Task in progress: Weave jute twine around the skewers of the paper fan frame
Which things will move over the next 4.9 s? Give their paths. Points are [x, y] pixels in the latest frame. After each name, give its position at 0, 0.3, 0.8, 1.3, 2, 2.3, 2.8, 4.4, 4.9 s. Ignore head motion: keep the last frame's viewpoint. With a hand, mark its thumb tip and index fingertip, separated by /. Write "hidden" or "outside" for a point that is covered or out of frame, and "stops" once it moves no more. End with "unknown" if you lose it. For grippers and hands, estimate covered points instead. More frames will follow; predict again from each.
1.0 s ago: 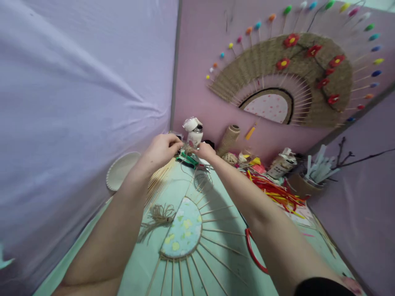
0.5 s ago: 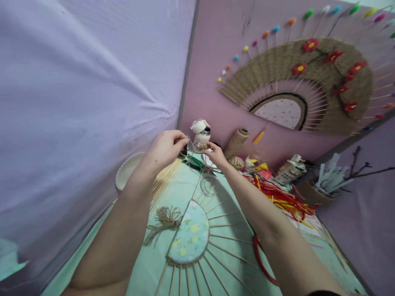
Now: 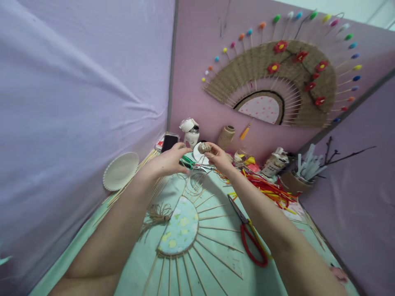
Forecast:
small jute twine ball: [205, 148] [203, 149] [200, 151] [196, 151] [182, 140] [171, 129] [186, 135] [255, 199] [255, 199]
jute twine strand: [195, 181] [189, 178] [190, 182] [195, 179] [196, 178] [206, 139] [234, 146] [327, 198] [344, 209]
left hand: [188, 168]/[193, 151] [183, 144]/[186, 148] [191, 151]/[188, 134] [196, 157]/[196, 141] [182, 145]/[186, 136] [173, 135]/[173, 124] [185, 142]/[190, 132] unknown
right hand: [204, 154]/[203, 144] [202, 156]/[202, 145] [200, 157]/[200, 146] [199, 159]/[202, 146] [192, 165]/[191, 166] [217, 146]/[217, 147] [268, 152]/[268, 155] [347, 184]/[342, 185] [380, 182]/[362, 183]

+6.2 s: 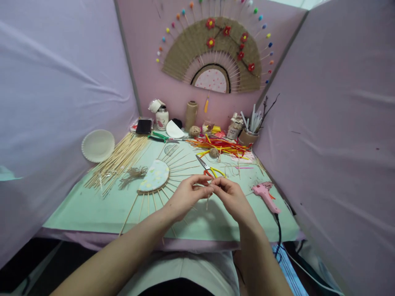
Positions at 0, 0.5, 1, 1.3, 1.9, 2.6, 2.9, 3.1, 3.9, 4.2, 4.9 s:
jute twine strand: [209, 191] [206, 200] [209, 199] [203, 197] [204, 182] [214, 195] [216, 203] [202, 184] [201, 190] [212, 201] [218, 198]
left hand: [215, 188]/[213, 179] [211, 187]/[206, 193] [213, 187]/[207, 196] [194, 171]/[191, 178] [199, 174]/[201, 179] [209, 184]/[216, 189] [209, 185]/[212, 191] [198, 179]/[202, 183] [203, 193]/[203, 202] [219, 218]/[224, 230] [214, 183]/[218, 182]
right hand: [210, 184]/[211, 190] [207, 199]/[210, 208] [210, 202]/[211, 212] [228, 236]/[232, 251] unknown

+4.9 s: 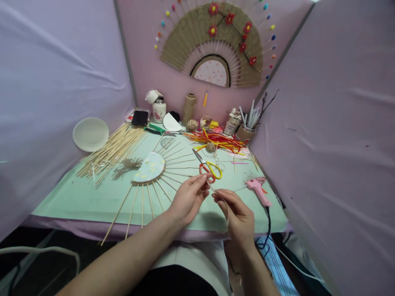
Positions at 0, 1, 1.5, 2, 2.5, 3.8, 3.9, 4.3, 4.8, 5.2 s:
jute twine strand: [212, 190] [222, 198] [206, 183] [211, 182] [215, 193] [242, 225] [238, 227] [219, 195] [212, 201] [205, 215]
left hand: [209, 175]/[213, 175] [203, 176]/[203, 178] [194, 166]/[196, 166] [198, 163]/[200, 163] [198, 163]/[204, 161] [250, 261]/[242, 270] [249, 273]/[236, 271] [219, 193]/[218, 206] [220, 194]/[219, 192] [221, 200]/[218, 200]
right hand: [221, 199]/[217, 193] [235, 217]/[237, 215] [262, 229]/[254, 229] unknown

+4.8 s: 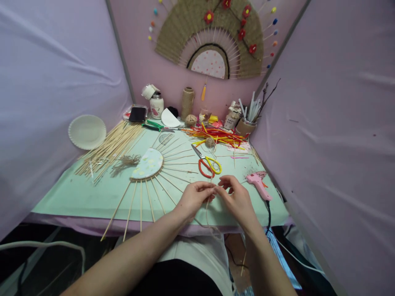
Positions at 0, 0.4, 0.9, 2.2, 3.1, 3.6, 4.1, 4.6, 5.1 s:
jute twine strand: [210, 196] [203, 209] [203, 211] [211, 211] [210, 215] [215, 186] [218, 186] [211, 193] [214, 185]
left hand: [218, 189]/[217, 186] [219, 195]/[216, 194] [210, 186]/[213, 184] [218, 196]/[219, 203] [222, 199]/[221, 204] [212, 173]/[209, 166] [219, 173]/[215, 181] [209, 170]/[208, 179] [217, 177]/[215, 187]
right hand: [217, 186]/[220, 182] [216, 173]/[220, 183] [248, 234]/[245, 240] [257, 189]/[259, 201] [214, 168]/[214, 167] [221, 160]/[219, 163] [225, 159]/[221, 163] [266, 241]/[259, 235] [221, 183]/[217, 183]

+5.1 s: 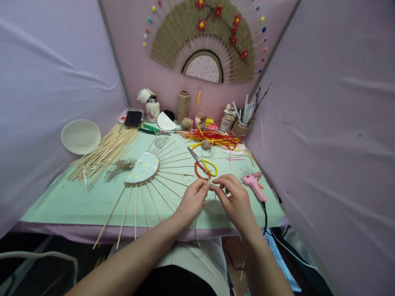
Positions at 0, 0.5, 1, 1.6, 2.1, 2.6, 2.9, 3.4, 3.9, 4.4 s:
jute twine strand: [209, 187] [214, 198] [220, 197] [215, 213] [227, 175] [176, 178] [183, 184] [216, 173] [201, 175] [200, 183]
left hand: [212, 180]/[210, 189] [208, 180]/[209, 192] [232, 202]/[233, 224] [235, 225]/[233, 242] [203, 222]/[214, 205] [169, 186]/[173, 194] [178, 186]/[183, 194] [163, 199]/[161, 213] [179, 177]/[187, 178] [189, 190]/[190, 194]
right hand: [215, 185]/[212, 185] [262, 199]/[260, 211] [229, 210]/[221, 202] [207, 189]/[205, 201] [259, 119]/[255, 123] unknown

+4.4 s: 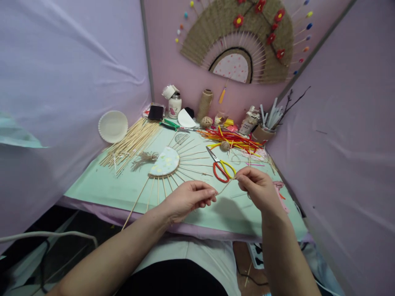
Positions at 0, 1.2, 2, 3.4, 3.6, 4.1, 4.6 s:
jute twine strand: [227, 184] [250, 186] [235, 189] [221, 190] [222, 191] [226, 196] [228, 191]
left hand: [218, 190]/[217, 194] [227, 197]/[229, 199] [222, 191]/[222, 198] [213, 189]/[209, 196] [207, 191]/[205, 196] [224, 197]/[225, 196] [223, 204]/[223, 204]
right hand: [236, 174]/[237, 180] [262, 170]/[262, 176] [248, 182]/[250, 189] [231, 199]/[229, 186] [237, 191]/[237, 192] [230, 194]/[230, 197] [233, 186]/[227, 186]

